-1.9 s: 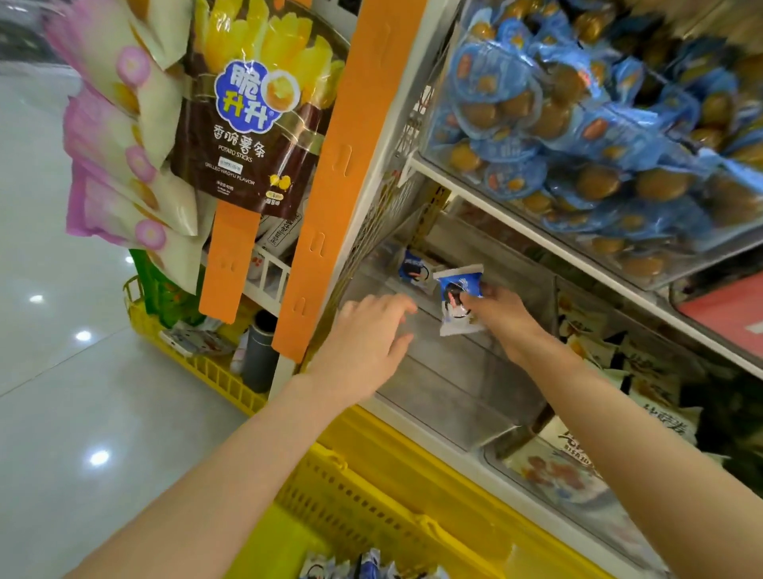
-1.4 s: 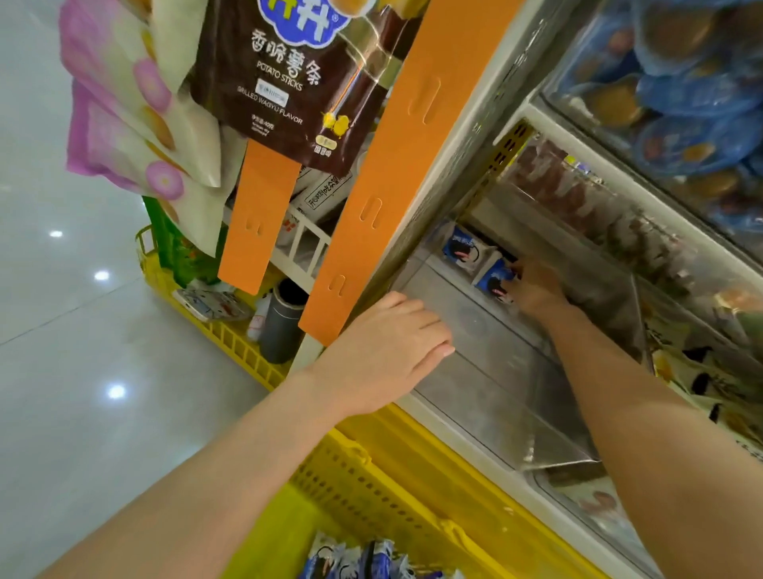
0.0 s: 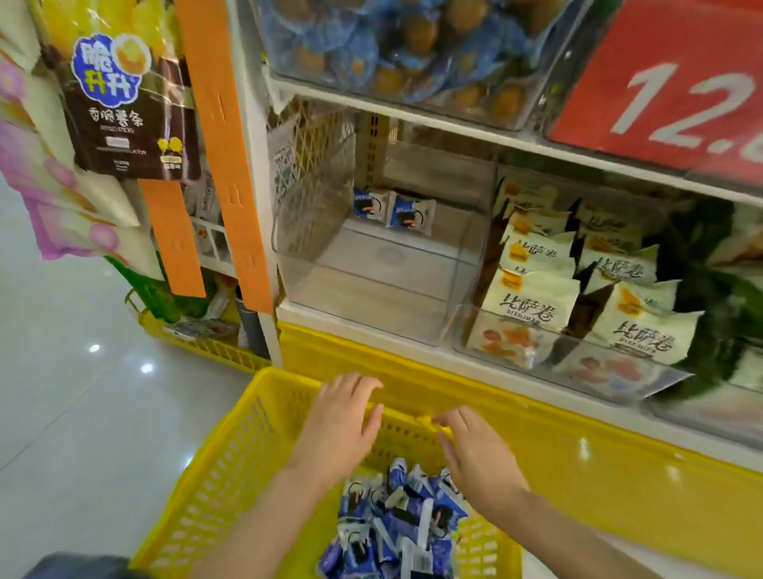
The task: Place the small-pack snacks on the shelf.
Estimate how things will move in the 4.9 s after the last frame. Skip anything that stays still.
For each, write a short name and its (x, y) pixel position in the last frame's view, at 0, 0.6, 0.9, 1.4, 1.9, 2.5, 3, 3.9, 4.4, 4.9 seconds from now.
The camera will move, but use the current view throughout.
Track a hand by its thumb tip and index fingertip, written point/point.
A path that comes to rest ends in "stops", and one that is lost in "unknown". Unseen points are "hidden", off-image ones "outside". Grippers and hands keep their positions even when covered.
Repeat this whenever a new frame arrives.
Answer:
blue and white cookie packet: hidden (447, 487) (447, 494) (448, 463) (421, 434) (415, 290) (444, 217) (436, 228) (445, 227) (445, 227)
blue and white cookie packet: hidden (419, 526) (413, 529) (399, 504) (380, 439) (347, 310) (336, 264) (336, 254) (355, 255) (413, 224)
left hand: (386, 398)/(387, 373) (430, 524)/(408, 491) (427, 545)/(409, 495) (388, 471)/(378, 467) (393, 423)/(392, 419) (342, 301)/(340, 297) (303, 245)/(304, 246) (295, 230)/(288, 225) (317, 248)/(296, 230) (332, 254)/(343, 259)
right hand: (434, 431)/(428, 415) (453, 488)/(460, 471) (445, 487)/(452, 477) (455, 451)/(463, 455) (425, 439)/(439, 429) (408, 296)/(410, 276) (429, 215)/(444, 196) (402, 203)/(417, 201) (318, 253)/(325, 246) (391, 213)/(402, 204)

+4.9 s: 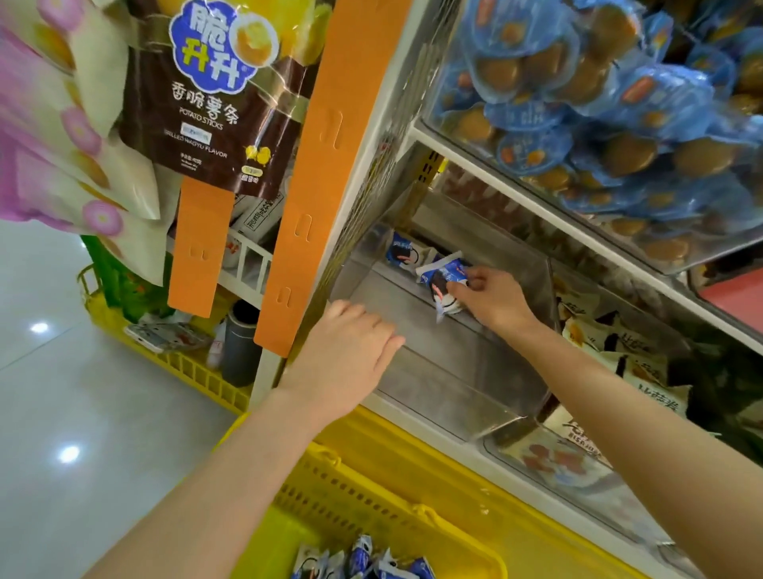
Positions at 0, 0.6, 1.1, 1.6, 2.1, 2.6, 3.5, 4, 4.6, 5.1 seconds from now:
blue and white cookie packet: (445, 284) (407, 260) stops
blue and white cookie packet: hidden hidden hidden hidden hidden hidden (379, 578) outside (365, 560) (435, 475)
blue and white cookie packet: hidden hidden hidden hidden hidden hidden (296, 565) (302, 578) (313, 526) (351, 426)
left hand: (408, 328)/(403, 326) (383, 329)/(383, 338) (385, 328)/(384, 335) (346, 414)/(353, 396) (178, 497)/(174, 497) (188, 485)/(176, 497) (317, 562)/(296, 555) (316, 565)/(307, 558) (347, 517)/(329, 496) (374, 416)/(365, 397)
right hand: (450, 280)/(457, 272) (409, 259)/(411, 245) (406, 263)/(409, 249) (424, 481)/(415, 450) outside/(372, 546) (354, 562)/(361, 532) (366, 578)/(374, 549) outside (355, 543)/(354, 516) (439, 478)/(415, 469)

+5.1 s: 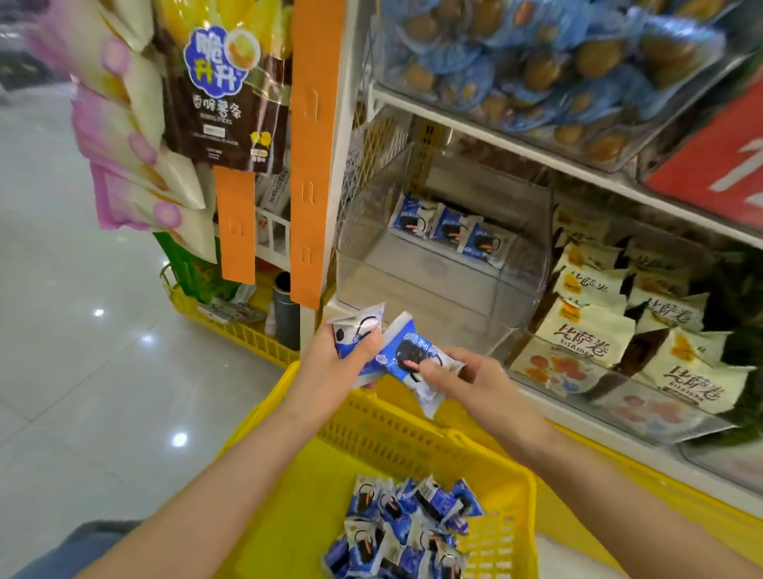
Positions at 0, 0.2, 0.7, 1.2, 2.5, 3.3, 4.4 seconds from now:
blue and white cookie packet: (417, 362) (450, 262) (456, 233) stops
blue and white cookie packet: (359, 341) (346, 320) (332, 283) (336, 283) (395, 274) (409, 220) (413, 221)
left hand: (377, 333)/(367, 319) (352, 289)/(350, 284) (334, 254)/(338, 256) (338, 256)/(341, 257) (392, 266)/(390, 249) (382, 265)/(386, 278) (319, 382)/(321, 373)
right hand: (421, 364)/(409, 367) (450, 263)/(446, 268) (454, 238)/(461, 226) (449, 237)/(462, 221) (403, 285)/(398, 263) (414, 227)/(422, 215) (410, 419)/(404, 405)

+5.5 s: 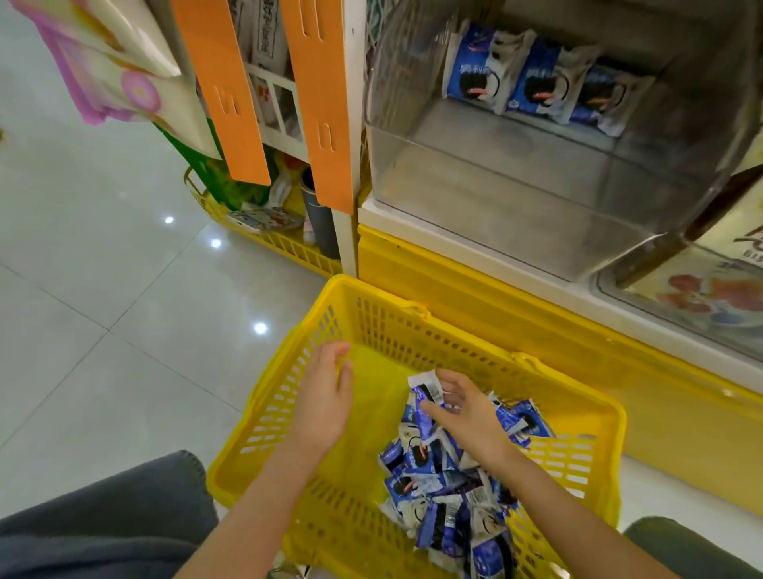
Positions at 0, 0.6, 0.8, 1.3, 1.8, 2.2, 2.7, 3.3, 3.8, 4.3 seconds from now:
blue and white cookie packet: (428, 402) (403, 438) (410, 445) (425, 465) (419, 381) (444, 280) (409, 226) (374, 162) (405, 138) (408, 124)
blue and white cookie packet: (491, 543) (492, 557) (492, 562) (472, 462) (468, 423) (480, 368) (503, 211) (550, 79) (603, 102) (598, 103)
left hand: (348, 360)/(349, 346) (410, 421)/(410, 417) (420, 428)/(416, 412) (435, 426)/(442, 435) (451, 364)/(462, 354) (479, 298)/(474, 261) (448, 215)/(438, 181) (386, 143)/(375, 111) (417, 122)/(405, 85) (423, 106)/(407, 89)
right hand: (420, 401)/(432, 368) (477, 513)/(474, 489) (486, 550)/(483, 529) (480, 451)/(478, 443) (483, 462)/(474, 444) (477, 330)/(458, 327) (478, 233)/(494, 209) (538, 82)/(574, 61) (591, 110)/(622, 86) (595, 103)/(627, 72)

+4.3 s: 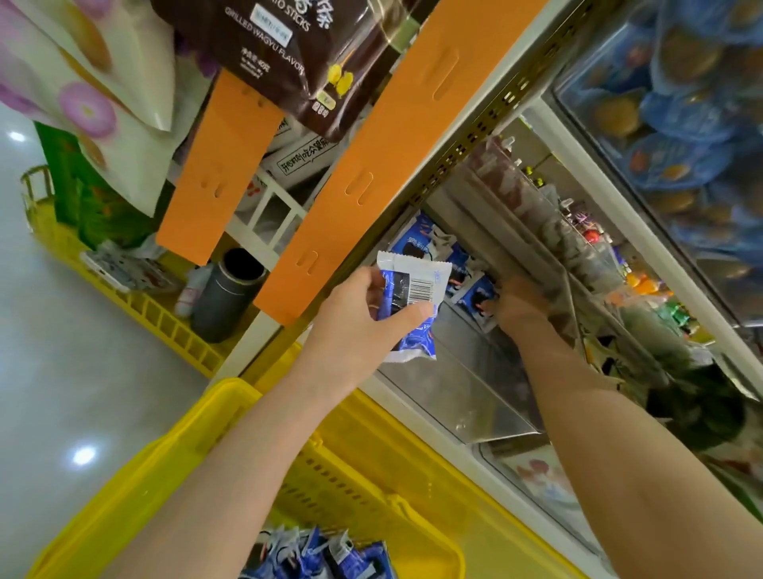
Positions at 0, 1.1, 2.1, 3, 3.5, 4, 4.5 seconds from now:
blue and white cookie packet: (411, 303) (454, 347) (419, 257) stops
left hand: (431, 299)/(412, 272) (448, 335)/(459, 318) (428, 322)/(412, 330) (417, 332)/(418, 309) (205, 466)/(209, 437) (137, 473)/(114, 491) (190, 507)/(199, 483)
right hand: (482, 301)/(500, 290) (477, 407)/(458, 383) (415, 273)/(422, 248) (452, 344)/(441, 313) (357, 533)/(353, 503) outside outside

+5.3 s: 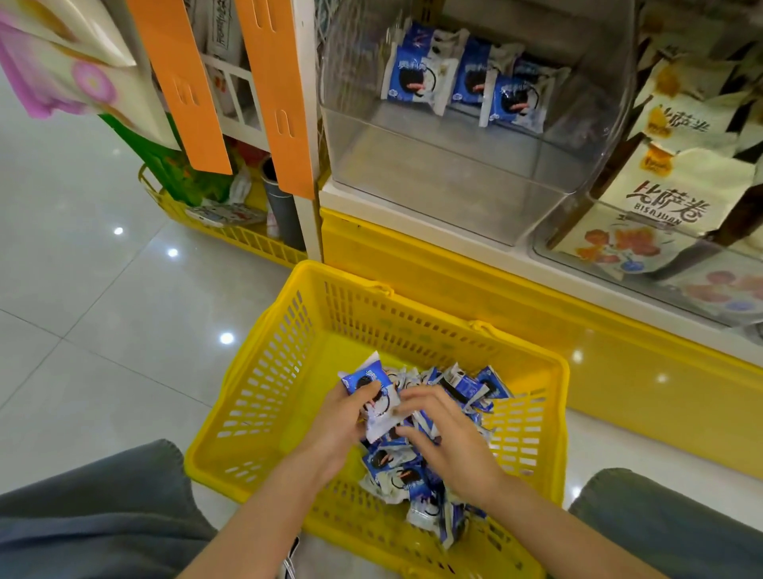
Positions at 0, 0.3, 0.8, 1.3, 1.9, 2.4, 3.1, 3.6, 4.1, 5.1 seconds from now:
blue and white cookie packet: (373, 395) (378, 403) (377, 421) (388, 373) (407, 283) (370, 168) (323, 161) (313, 177) (367, 229) (410, 100)
blue and white cookie packet: hidden (456, 479) (437, 461) (417, 407) (482, 262) (468, 152) (411, 83) (400, 76) stops
left hand: (380, 383)/(384, 377) (384, 390)/(382, 384) (385, 406)/(381, 401) (404, 374)/(398, 373) (448, 265)/(428, 239) (387, 152)/(358, 130) (319, 142)/(309, 136) (316, 170)/(319, 144) (330, 197)/(352, 201) (385, 118)/(386, 127)
right hand: (395, 425)/(392, 414) (436, 483)/(448, 450) (411, 465)/(434, 446) (397, 409)/(414, 381) (493, 266)/(477, 255) (467, 147)/(473, 159) (411, 94)/(422, 65) (395, 27)/(399, 16) (366, 242)/(356, 213) (405, 101)/(416, 85)

